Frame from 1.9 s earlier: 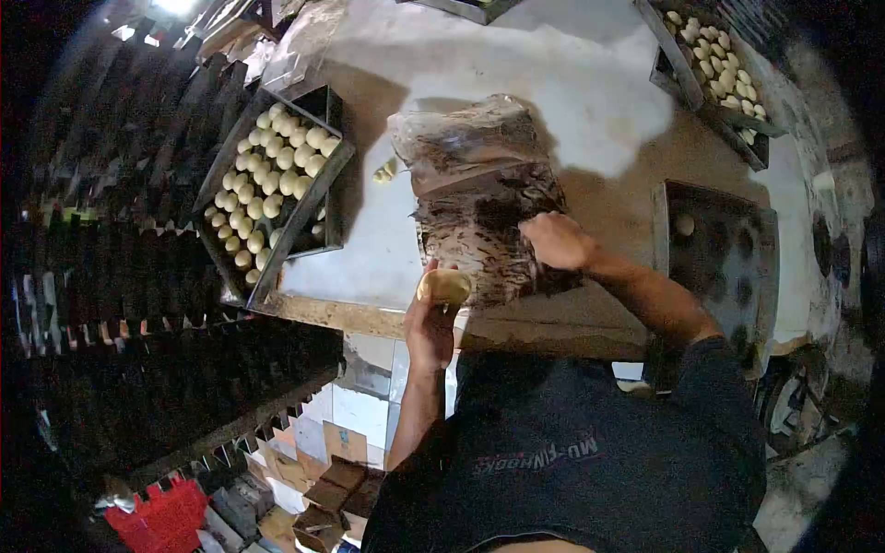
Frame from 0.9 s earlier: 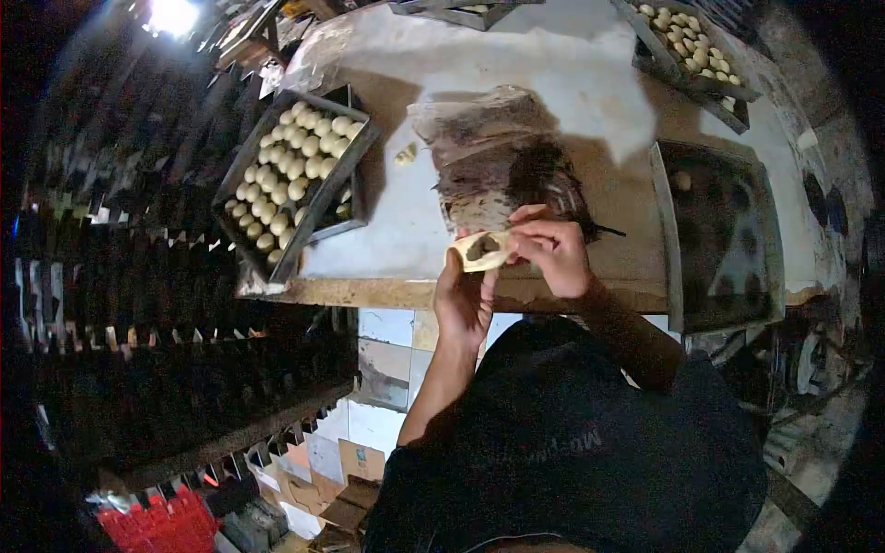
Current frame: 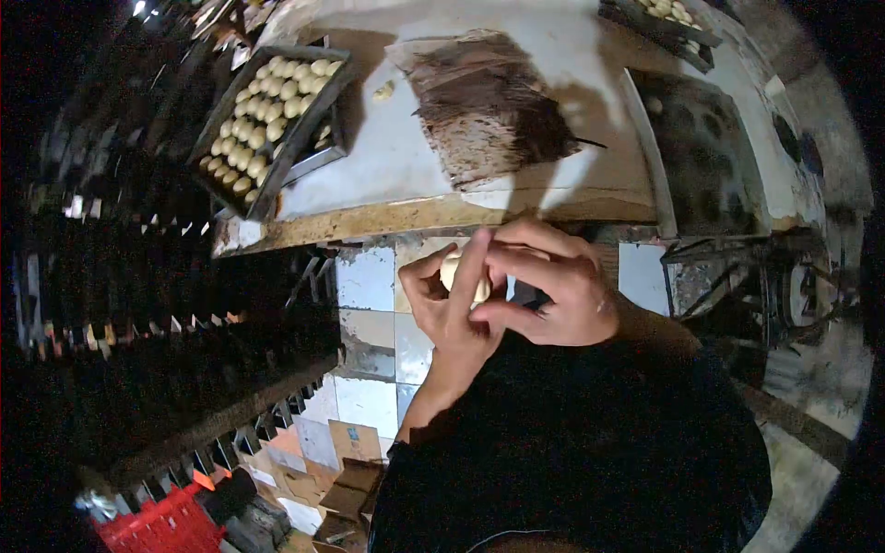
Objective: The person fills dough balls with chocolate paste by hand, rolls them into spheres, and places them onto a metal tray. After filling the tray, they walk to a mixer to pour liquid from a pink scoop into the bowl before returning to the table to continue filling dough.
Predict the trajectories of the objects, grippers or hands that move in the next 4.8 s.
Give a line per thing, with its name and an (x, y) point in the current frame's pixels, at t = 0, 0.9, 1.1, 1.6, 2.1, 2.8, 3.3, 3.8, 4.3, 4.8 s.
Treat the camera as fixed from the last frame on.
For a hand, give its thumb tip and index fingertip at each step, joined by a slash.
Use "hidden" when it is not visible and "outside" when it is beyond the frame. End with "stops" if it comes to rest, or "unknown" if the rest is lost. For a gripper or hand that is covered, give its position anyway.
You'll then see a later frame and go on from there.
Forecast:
metal spoon: (584, 141) (584, 141) (584, 141) (584, 141) (584, 141) (584, 141) (584, 141) (584, 141) (518, 75) (523, 95)
pale dough ball: (465, 276) (635, 157) (648, 188) (660, 166) (670, 147) stops
pale dough ball: hidden hidden hidden hidden (298, 86) (646, 51) (500, 185) (471, 209) (471, 108) (494, 76)
left hand: (495, 274)/(462, 230) (692, 138)/(681, 143) (675, 181)/(666, 177) (517, 111)/(520, 94) (302, 95)/(290, 106) (613, 99)/(594, 81) (467, 201)/(485, 197) (458, 215)/(482, 211) (449, 138)/(462, 135) (473, 104)/(479, 102)
right hand: (485, 309)/(481, 262) (718, 149)/(713, 138) (697, 153)/(693, 140) (664, 135)/(663, 110) (590, 111)/(587, 102) (624, 91)/(616, 75) (493, 158)/(478, 154) (599, 150)/(594, 137) (543, 85)/(530, 76) (535, 91)/(527, 95)

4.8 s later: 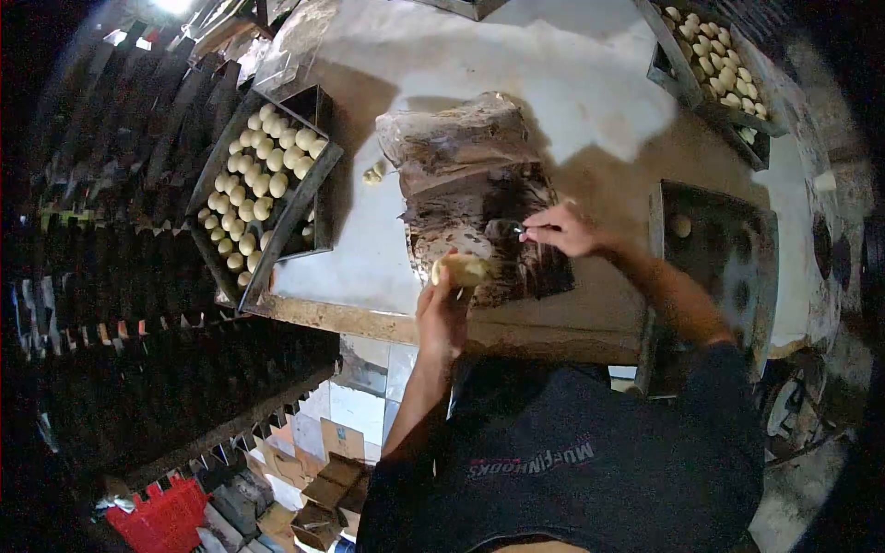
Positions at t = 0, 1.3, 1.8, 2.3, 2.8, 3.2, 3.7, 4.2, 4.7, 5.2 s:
metal spoon: (517, 229) (575, 281) stops
pale dough ball: (460, 271) (341, 484) (402, 507) (653, 404) (714, 346) (718, 315) (719, 286) stops
pale dough ball: hidden hidden hidden hidden hidden hidden (260, 209) (499, 306) (592, 382) (412, 415)
left hand: (444, 269)/(457, 253) (354, 499)/(339, 484) (385, 523)/(409, 496) (695, 418)/(691, 377) (692, 378)/(698, 344) (593, 320)/(591, 297) (265, 209)/(254, 222) (483, 319)/(453, 269) (601, 407)/(583, 353) (406, 413)/(422, 399)
right hand: (530, 234)/(522, 233) (345, 501)/(339, 475) (408, 518)/(412, 509) (672, 417)/(665, 395) (724, 346)/(722, 336) (712, 290)/(725, 267) (605, 292)/(605, 280) (519, 311)/(511, 278) (596, 381)/(601, 352) (411, 401)/(405, 383)

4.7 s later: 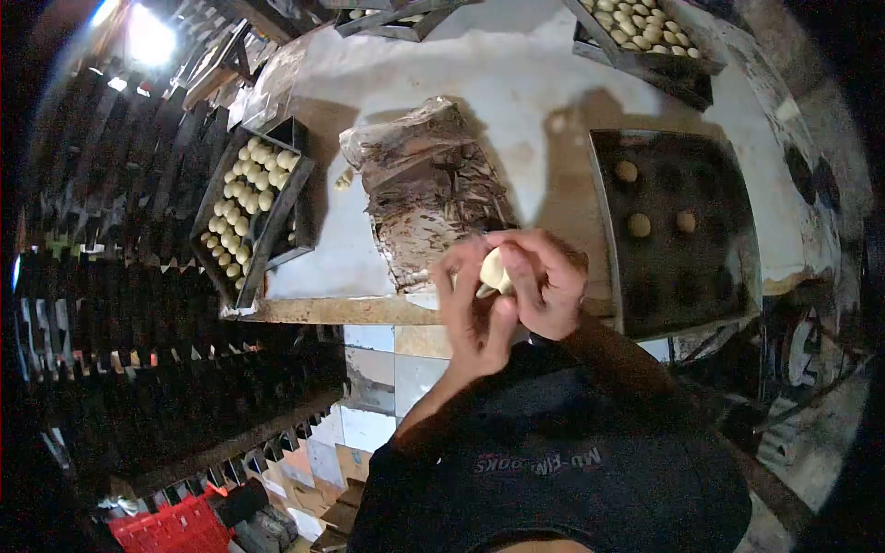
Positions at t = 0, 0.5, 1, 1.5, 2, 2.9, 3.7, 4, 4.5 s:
metal spoon: (523, 236) (523, 236) (508, 222) (462, 181) (457, 192) (522, 246) stops
pale dough ball: (496, 270) (370, 362) (378, 320) (377, 261) (412, 223) (350, 302) (377, 441) (502, 426) (684, 348)
left hand: (514, 296)/(480, 243) (365, 362)/(381, 351) (367, 319)/(382, 302) (368, 264)/(375, 248) (398, 228)/(408, 222) (360, 315)/(337, 291) (406, 433)/(364, 403) (455, 434)/(509, 417) (705, 376)/(691, 286)
right hand: (499, 268)/(497, 238) (359, 336)/(360, 330) (521, 238)/(517, 221) (480, 193)/(467, 181) (469, 193)/(463, 193) (364, 305)/(364, 289) (382, 455)/(377, 436) (520, 425)/(527, 401) (681, 373)/(708, 354)

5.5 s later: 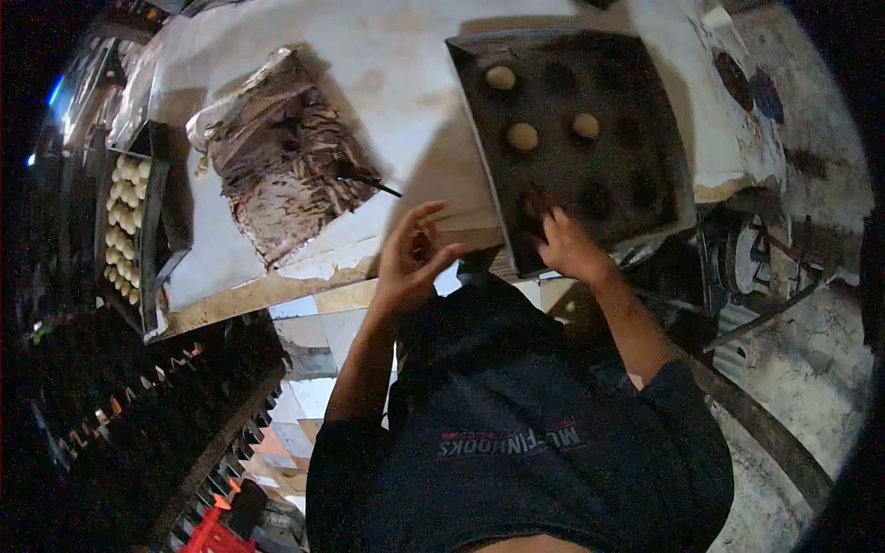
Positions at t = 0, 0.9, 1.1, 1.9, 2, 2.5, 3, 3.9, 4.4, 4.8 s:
metal spoon: (375, 185) (375, 185) (375, 185) (375, 185) (375, 185) (376, 190) (294, 134) (294, 152) (342, 159) (380, 167)
pale dough ball: hidden (110, 284) (150, 273) (225, 396) (221, 423) (231, 381) (206, 280) (230, 185) (218, 222) (171, 348)
left hand: (458, 248)/(442, 208) (124, 269)/(118, 274) (199, 258)/(171, 245) (247, 372)/(246, 342) (233, 398)/(240, 377) (243, 360)/(264, 337) (220, 283)/(232, 268) (232, 200)/(250, 186) (227, 226)/(242, 203) (228, 318)/(203, 297)
right hand: (538, 237)/(543, 222) (336, 216)/(344, 201) (274, 251)/(271, 229) (246, 321)/(247, 316) (232, 356)/(236, 334) (371, 206)/(372, 179) (306, 152)/(290, 131) (298, 147)/(290, 145) (350, 166)/(326, 150) (196, 332)/(196, 313)

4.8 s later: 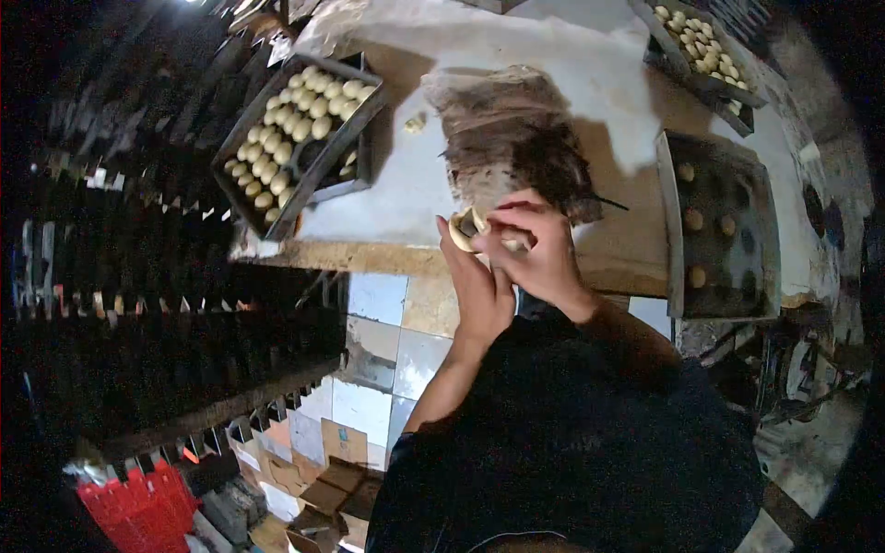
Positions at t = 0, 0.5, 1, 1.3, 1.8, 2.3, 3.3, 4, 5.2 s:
metal spoon: (606, 202) (606, 202) (606, 202) (606, 202) (606, 202) (606, 202) (606, 202) hidden (559, 145)
pale dough ball: (469, 229) (384, 409) (520, 376) (698, 256) (710, 212) (723, 181) stops
pale dough ball: hidden hidden hidden hidden hidden hidden (297, 166) (677, 202) (471, 215)
left hand: (496, 249)/(463, 217) (388, 435)/(380, 393) (502, 388)/(530, 339) (716, 272)/(694, 231) (724, 200)/(719, 202) (704, 225)/(697, 200) (311, 164)/(293, 157) (684, 223)/(662, 173) (456, 211)/(466, 197)
right hand: (485, 236)/(490, 220) (402, 413)/(402, 393) (541, 384)/(551, 360) (715, 278)/(724, 255) (771, 219)/(768, 205) (727, 185)/(724, 175) (638, 159)/(634, 155) (684, 205)/(679, 177) (582, 165)/(569, 146)

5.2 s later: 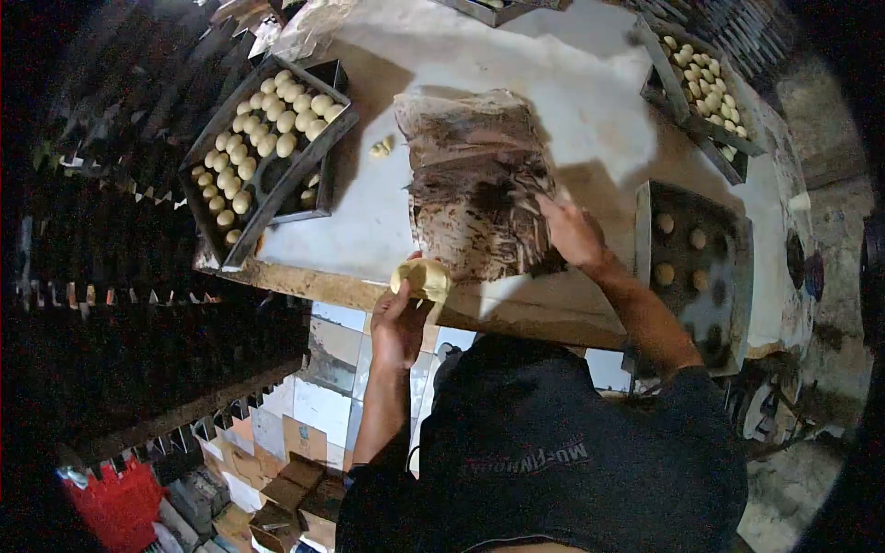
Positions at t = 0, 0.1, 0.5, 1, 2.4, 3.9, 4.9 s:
metal spoon: (531, 191) (527, 161) (511, 185) (516, 179) (572, 257) stops
pale dough ball: (420, 281) (428, 265) (447, 229) (460, 212) (352, 453) (706, 368) hidden
left hand: (403, 280)/(419, 256) (411, 266)/(426, 246) (433, 228)/(440, 215) (448, 208)/(454, 199) (370, 478)/(356, 439) (679, 380)/(678, 358) (238, 197)/(222, 200)
right hand: (552, 218)/(540, 196) (549, 183)/(541, 170) (522, 186)/(512, 175) (528, 182)/(522, 174) (369, 458)/(366, 424) (708, 369)/(711, 357) (628, 278)/(633, 267)

